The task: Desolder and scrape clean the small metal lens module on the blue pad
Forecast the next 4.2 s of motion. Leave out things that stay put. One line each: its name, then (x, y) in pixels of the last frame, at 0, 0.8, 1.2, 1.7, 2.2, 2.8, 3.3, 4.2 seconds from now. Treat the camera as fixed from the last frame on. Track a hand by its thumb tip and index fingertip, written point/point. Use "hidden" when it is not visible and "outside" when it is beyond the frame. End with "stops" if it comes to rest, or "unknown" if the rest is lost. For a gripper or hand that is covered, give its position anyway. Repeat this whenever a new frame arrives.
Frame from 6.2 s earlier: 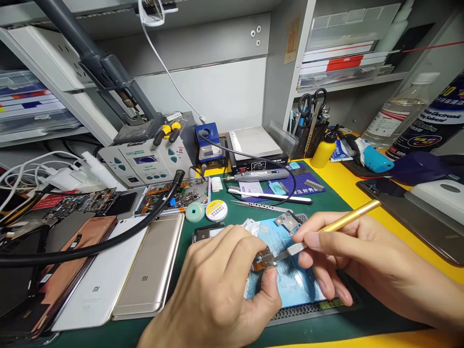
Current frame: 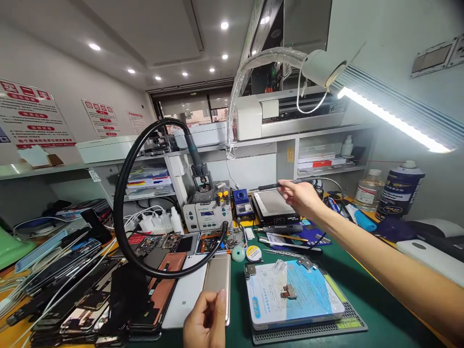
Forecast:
gray soldering iron: (274, 186) (315, 235) (325, 237) (325, 243) (330, 251) (328, 251) (326, 250) (324, 251)
left hand: (222, 291)/(222, 314) (231, 295)/(228, 317) (235, 298)/(235, 308) (268, 313)/(278, 314) (284, 314)/(291, 298) (282, 299)/(286, 291) (283, 297)/(289, 295) (285, 294)/(287, 298)
right hand: (274, 183)/(273, 182) (306, 226)/(303, 231) (311, 232)/(315, 245) (307, 247)/(314, 259) (307, 262)/(313, 269) (305, 262)/(315, 274) (303, 261)/(314, 274) (303, 266)/(313, 272)

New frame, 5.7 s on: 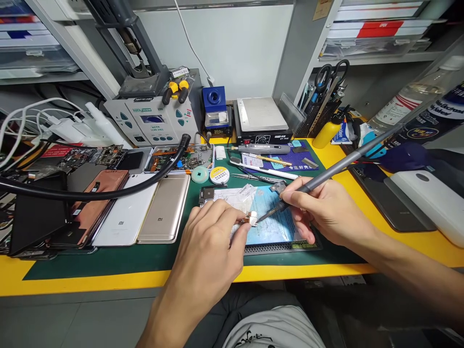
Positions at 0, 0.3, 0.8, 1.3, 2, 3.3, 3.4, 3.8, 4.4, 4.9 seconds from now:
gray soldering iron: (318, 181) (317, 180) (317, 179) (319, 181) (323, 184) (328, 192) (330, 192) stops
right hand: (278, 195)/(290, 204) (278, 194)/(291, 204) (277, 198)/(288, 204) (279, 194)/(288, 205) (278, 197)/(292, 205) (276, 206)/(292, 209) stops

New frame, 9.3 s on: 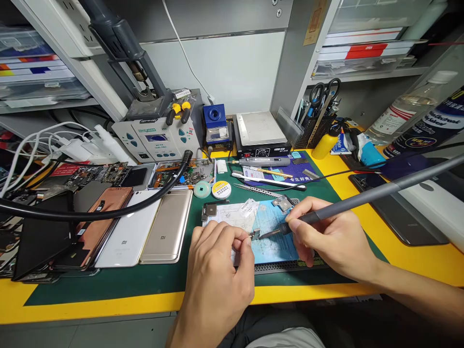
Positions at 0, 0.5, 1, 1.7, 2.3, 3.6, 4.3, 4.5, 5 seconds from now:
gray soldering iron: (339, 208) (339, 208) (339, 208) (340, 208) (339, 208) (340, 207) (339, 203) (338, 202) (332, 196)
right hand: (279, 225)/(293, 226) (278, 225)/(292, 226) (279, 224)/(291, 227) (281, 223)/(292, 227) (281, 224)/(292, 226) (282, 221)/(292, 224) (281, 219)/(292, 221) (283, 216)/(292, 219) (289, 207)/(297, 214)

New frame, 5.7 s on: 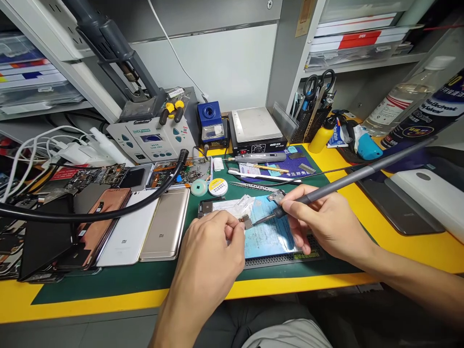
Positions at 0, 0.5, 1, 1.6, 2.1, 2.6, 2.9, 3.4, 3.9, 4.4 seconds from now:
left hand: (238, 224)/(237, 241) (236, 223)/(235, 242) (238, 223)/(236, 245) (238, 235)/(239, 243) (242, 243)/(253, 241) (246, 255)/(254, 242) (252, 252)/(258, 239) (252, 252)/(257, 239) (235, 239)/(239, 246) (235, 234)/(239, 243)
right hand: (276, 202)/(284, 206) (274, 203)/(282, 207) (279, 200)/(287, 208) (277, 212)/(286, 215) (283, 198)/(290, 206) (284, 199)/(290, 205) (284, 199)/(290, 205) (285, 198)/(291, 204) stops

